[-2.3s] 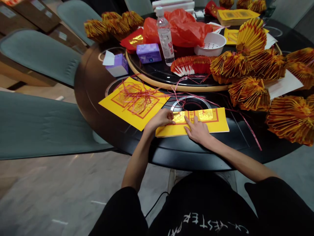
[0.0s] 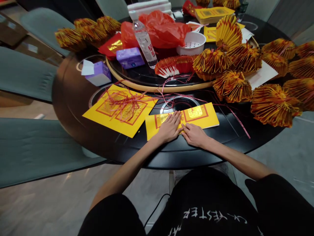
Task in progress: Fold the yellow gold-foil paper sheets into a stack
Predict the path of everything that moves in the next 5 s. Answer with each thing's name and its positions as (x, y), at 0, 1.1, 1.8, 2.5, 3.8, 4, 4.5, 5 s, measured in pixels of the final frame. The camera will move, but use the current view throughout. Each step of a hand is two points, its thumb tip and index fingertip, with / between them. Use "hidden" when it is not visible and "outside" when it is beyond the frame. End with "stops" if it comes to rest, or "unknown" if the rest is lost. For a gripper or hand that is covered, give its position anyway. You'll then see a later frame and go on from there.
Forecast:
left hand: (183, 128)/(182, 116) (183, 129)/(182, 115) (196, 123)/(195, 114) (197, 124)/(194, 111) (189, 121)/(196, 117) (189, 121)/(196, 117) (189, 121)/(195, 118) (194, 126)/(199, 120)
right hand: (182, 133)/(182, 130) (196, 115)/(195, 107) (207, 110)/(204, 105) (209, 118)/(202, 115) (208, 128)/(201, 124) (209, 129)/(201, 124) (210, 130)/(201, 125) (220, 139)/(211, 126)

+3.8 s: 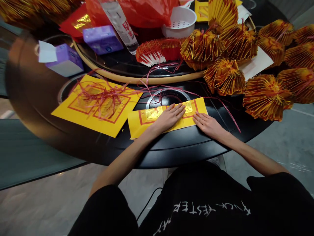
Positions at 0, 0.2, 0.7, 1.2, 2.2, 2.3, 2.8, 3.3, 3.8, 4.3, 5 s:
left hand: (178, 117)/(186, 112) (179, 117)/(186, 112) (179, 117)/(185, 113) (183, 122)/(189, 115) stops
right hand: (198, 123)/(191, 119) (200, 124)/(191, 120) (201, 126)/(192, 120) (210, 135)/(201, 122) (185, 133)/(194, 119) (186, 132)/(195, 119) (188, 133)/(198, 120) (196, 134)/(206, 122) (179, 133)/(189, 117) (178, 130)/(189, 114) (180, 130)/(189, 114)

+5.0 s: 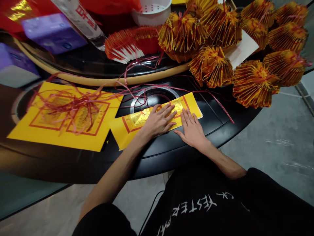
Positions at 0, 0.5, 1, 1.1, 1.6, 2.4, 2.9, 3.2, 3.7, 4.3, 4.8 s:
left hand: (176, 123)/(179, 113) (177, 124)/(179, 113) (178, 124)/(178, 113) (178, 125)/(178, 113) (178, 125)/(178, 115) (177, 124)/(179, 111) (178, 124)/(181, 113) (179, 122)/(181, 113) (182, 125)/(181, 113) stops
right hand: (173, 130)/(180, 113) (171, 132)/(180, 113) (176, 130)/(181, 114) (176, 130)/(181, 114) (166, 132)/(174, 111) (180, 135)/(187, 116) (189, 132)/(193, 116) (189, 131)/(193, 116) stops

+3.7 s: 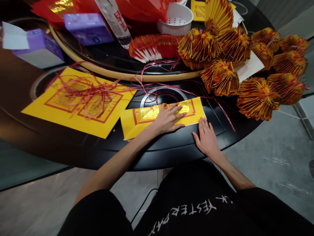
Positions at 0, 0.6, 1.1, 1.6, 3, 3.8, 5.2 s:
left hand: (186, 125)/(187, 114) (185, 126)/(186, 114) (185, 125)/(186, 114) (181, 118)/(183, 102) (182, 120)/(183, 105) (183, 122)/(184, 107) (155, 107)/(159, 105)
right hand: (193, 132)/(198, 119) (194, 132)/(198, 120) (194, 132)/(198, 119) (179, 130)/(181, 115) (193, 113)/(201, 115) (192, 118)/(199, 115) unknown

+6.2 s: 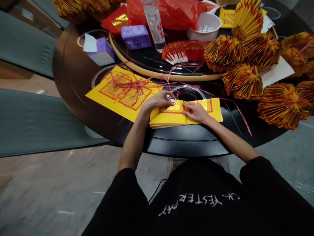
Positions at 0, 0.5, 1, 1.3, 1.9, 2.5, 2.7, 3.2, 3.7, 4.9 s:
left hand: (176, 107)/(174, 100) (174, 107)/(172, 104) (174, 108)/(170, 102) (173, 108)/(169, 101) (181, 116)/(178, 107) (180, 119)/(178, 107) (180, 119)/(178, 108) (185, 117)/(181, 106) stops
right hand: (182, 112)/(181, 106) (181, 114)/(181, 108) (181, 114)/(180, 108) (182, 114)/(181, 108) (181, 114)/(181, 109) (181, 114)/(181, 109) (181, 115)/(181, 109) (182, 113)/(181, 110) (185, 111)/(185, 110) (188, 109)/(183, 104)

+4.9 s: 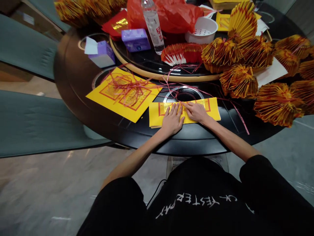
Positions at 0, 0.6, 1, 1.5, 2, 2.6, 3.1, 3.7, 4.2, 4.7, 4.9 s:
left hand: (184, 117)/(182, 106) (181, 116)/(182, 106) (181, 115)/(181, 106) (203, 115)/(201, 105) (209, 120)/(205, 107) (209, 120)/(205, 106) (210, 119)/(204, 105) (208, 116)/(200, 98) (205, 113)/(203, 101) (206, 115)/(202, 105) (206, 117)/(202, 105)
right hand: (186, 108)/(182, 103) (190, 121)/(184, 118) (192, 127)/(184, 124) (211, 103)/(209, 96) (212, 102)/(211, 95) (211, 102)/(211, 96) (211, 105)/(209, 96) (214, 115)/(206, 104) (209, 120)/(199, 116) stops

